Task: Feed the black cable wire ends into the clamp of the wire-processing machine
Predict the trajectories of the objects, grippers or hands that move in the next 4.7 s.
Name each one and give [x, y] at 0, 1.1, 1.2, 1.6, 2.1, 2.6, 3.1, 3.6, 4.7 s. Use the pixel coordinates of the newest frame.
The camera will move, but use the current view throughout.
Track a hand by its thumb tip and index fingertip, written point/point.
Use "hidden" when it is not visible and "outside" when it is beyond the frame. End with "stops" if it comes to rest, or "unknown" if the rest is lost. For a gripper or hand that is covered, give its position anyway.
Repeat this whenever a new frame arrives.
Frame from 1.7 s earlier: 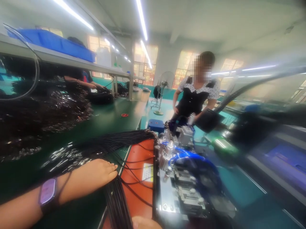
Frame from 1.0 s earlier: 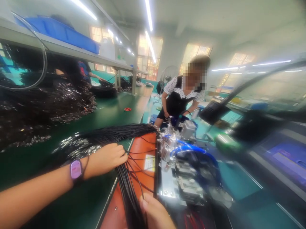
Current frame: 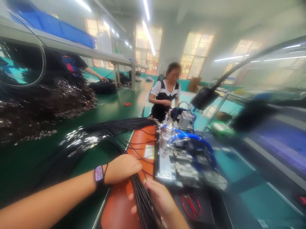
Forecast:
bundle of black cables with stripped ends: [136, 181] [134, 166] [136, 168] [136, 168] [133, 171] [133, 170] [133, 170] [138, 171] [138, 172]
right hand: [148, 180]/[141, 188] [169, 197]/[168, 201] [168, 198]/[165, 200] [171, 198]/[169, 198] [169, 198]/[166, 199] [166, 205]/[162, 198] [167, 195]/[163, 195] [172, 197]/[170, 201] [172, 193]/[171, 193]

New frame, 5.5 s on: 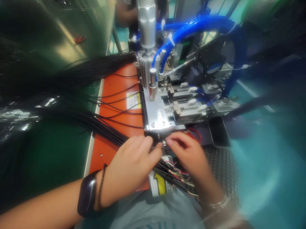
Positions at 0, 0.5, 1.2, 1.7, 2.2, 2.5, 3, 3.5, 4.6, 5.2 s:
bundle of black cables with stripped ends: [113, 135] [110, 138] [104, 133] [102, 133] [99, 133] [101, 136] [101, 134] [102, 133] [104, 134] [109, 132]
left hand: [150, 154]/[160, 146] [141, 165]/[149, 149] [139, 153]/[149, 152] [138, 157]/[148, 153] [142, 155]/[148, 150] [147, 164]/[159, 147] [144, 153]/[147, 158] [141, 153]/[146, 158] [136, 158]/[159, 149] [147, 152]/[166, 145]
right hand: [168, 141]/[166, 142] [171, 155]/[163, 150] [165, 168]/[155, 159] [166, 168]/[155, 161] [163, 157]/[157, 155] [162, 155]/[156, 155] [168, 152]/[168, 151] [167, 151]/[167, 156] [164, 144]/[163, 149] [170, 143]/[168, 147]

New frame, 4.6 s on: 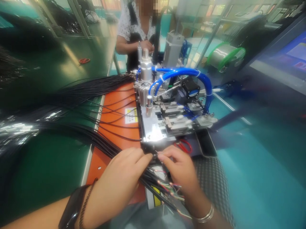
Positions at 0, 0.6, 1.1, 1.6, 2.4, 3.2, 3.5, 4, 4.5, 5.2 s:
left hand: [135, 168]/[155, 159] [144, 163]/[161, 155] [146, 164]/[160, 156] [140, 171]/[160, 154] [144, 165]/[157, 156] [143, 167]/[147, 167] [140, 167]/[144, 168] [139, 171]/[146, 161] [141, 165]/[148, 157] [144, 165]/[150, 158]
right hand: [159, 155]/[159, 159] [164, 154]/[162, 158] [164, 155]/[164, 158] [163, 151]/[161, 153] [163, 153]/[157, 149] [161, 150]/[162, 157] [160, 150]/[165, 158] [164, 175]/[155, 173] [163, 160]/[160, 160] [164, 162]/[161, 161]

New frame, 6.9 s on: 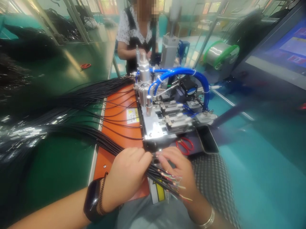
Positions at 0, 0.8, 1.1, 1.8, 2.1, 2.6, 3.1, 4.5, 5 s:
bundle of black cables with stripped ends: [110, 144] [114, 143] [114, 143] [116, 145] [115, 146] [114, 145] [111, 145] stops
left hand: [146, 160]/[145, 167] [148, 160]/[162, 152] [147, 160]/[162, 151] [145, 163]/[161, 151] [147, 162]/[161, 152] [142, 166]/[148, 160] [138, 165]/[146, 157] [147, 158]/[146, 162] [145, 161]/[145, 167]
right hand: [159, 157]/[156, 159] [165, 152]/[164, 156] [165, 151]/[165, 154] [164, 148]/[164, 152] [164, 147]/[161, 147] [163, 147]/[164, 152] [163, 172]/[155, 172] [162, 158]/[161, 157] [161, 157]/[157, 160]

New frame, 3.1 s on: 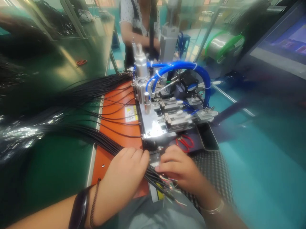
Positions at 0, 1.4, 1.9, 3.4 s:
left hand: [138, 164]/[146, 155] [146, 157]/[145, 161] [144, 160]/[144, 166] [150, 157]/[161, 151]
right hand: [162, 171]/[154, 171] [162, 157]/[160, 156] [161, 156]/[157, 160] [165, 148]/[164, 149]

